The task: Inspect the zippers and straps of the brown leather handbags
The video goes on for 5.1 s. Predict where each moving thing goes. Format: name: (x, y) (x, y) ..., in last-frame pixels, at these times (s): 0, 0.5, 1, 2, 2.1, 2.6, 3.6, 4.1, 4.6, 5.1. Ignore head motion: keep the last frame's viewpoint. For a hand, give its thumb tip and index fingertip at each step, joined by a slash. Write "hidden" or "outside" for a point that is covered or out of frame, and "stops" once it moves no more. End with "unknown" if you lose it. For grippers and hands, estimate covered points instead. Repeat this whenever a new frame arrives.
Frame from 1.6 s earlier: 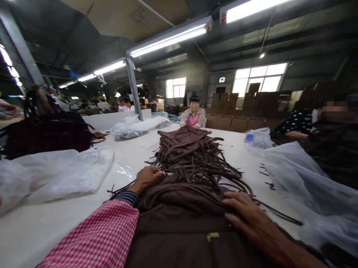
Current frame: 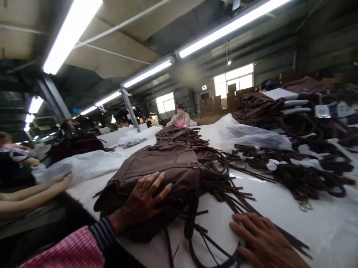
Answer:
brown leather handbag: (154, 171) (154, 171) (154, 171) (156, 165) (158, 171) (167, 188) (189, 233) (261, 155) (290, 206) (273, 247)
left hand: (164, 204)/(171, 187) (142, 199)/(152, 184) (152, 177)/(154, 164) (165, 174)/(163, 175) (164, 163)/(161, 166) unknown
right hand: (240, 247)/(231, 226) (242, 245)/(236, 222) (244, 241)/(235, 226) (242, 241)/(236, 233) (242, 241)/(236, 233) (245, 231)/(235, 220) (254, 218)/(243, 198) outside outside unknown

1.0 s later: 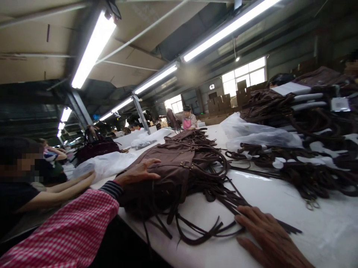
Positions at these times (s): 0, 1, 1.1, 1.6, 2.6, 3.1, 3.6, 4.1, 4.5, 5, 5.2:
brown leather handbag: (165, 165) (161, 162) (162, 167) (170, 181) (189, 220) (240, 149) (277, 197) (268, 238) (251, 186) stops
left hand: (158, 173)/(160, 162) (169, 171)/(168, 171) (168, 161)/(166, 163) unknown
right hand: (244, 234)/(235, 220) (241, 233)/(236, 225) (241, 233)/(235, 225) (243, 224)/(235, 214) (248, 210)/(240, 192) outside outside unknown

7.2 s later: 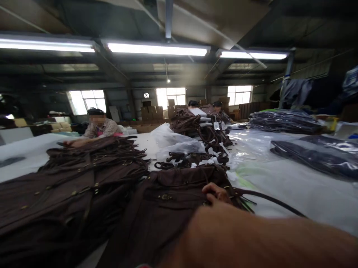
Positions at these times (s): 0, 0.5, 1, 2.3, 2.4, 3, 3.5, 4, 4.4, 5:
brown leather handbag: (171, 212) (171, 212) (171, 212) (206, 247) (207, 254) (197, 245) (186, 210) (188, 208) (190, 209) (188, 218)

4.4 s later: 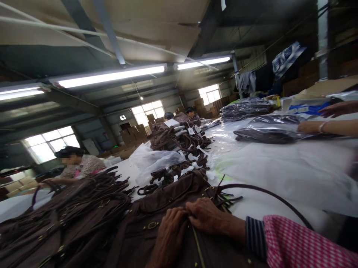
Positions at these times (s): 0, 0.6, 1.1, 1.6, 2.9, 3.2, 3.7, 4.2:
brown leather handbag: (176, 227) (174, 240) outside outside outside outside (185, 267) (184, 196)
left hand: (185, 223)/(190, 217) (177, 250)/(184, 230) (185, 250)/(184, 228) (184, 245)/(183, 226) (179, 242)/(181, 225) (179, 245)/(180, 228) (142, 224)/(152, 222) (210, 201)/(218, 201)
right hand: (191, 219)/(190, 216) (193, 219)/(193, 219) (199, 221)/(199, 220) (204, 236)/(205, 235) (216, 187)/(215, 185) (237, 185)/(232, 185) (189, 163)/(186, 170) (204, 187)/(204, 182)

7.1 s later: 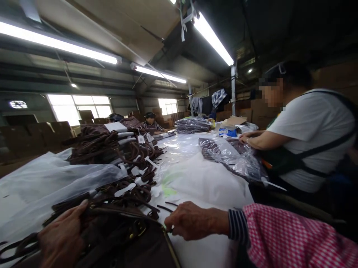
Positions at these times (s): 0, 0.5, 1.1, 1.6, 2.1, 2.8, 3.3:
brown leather handbag: (115, 242) outside outside outside (92, 267) outside outside
right hand: (176, 234)/(174, 235) (219, 150)/(218, 144) (161, 226)/(163, 224) (158, 232)/(164, 228) (162, 240)/(168, 239) (157, 226)/(154, 219) (131, 243)/(129, 239)

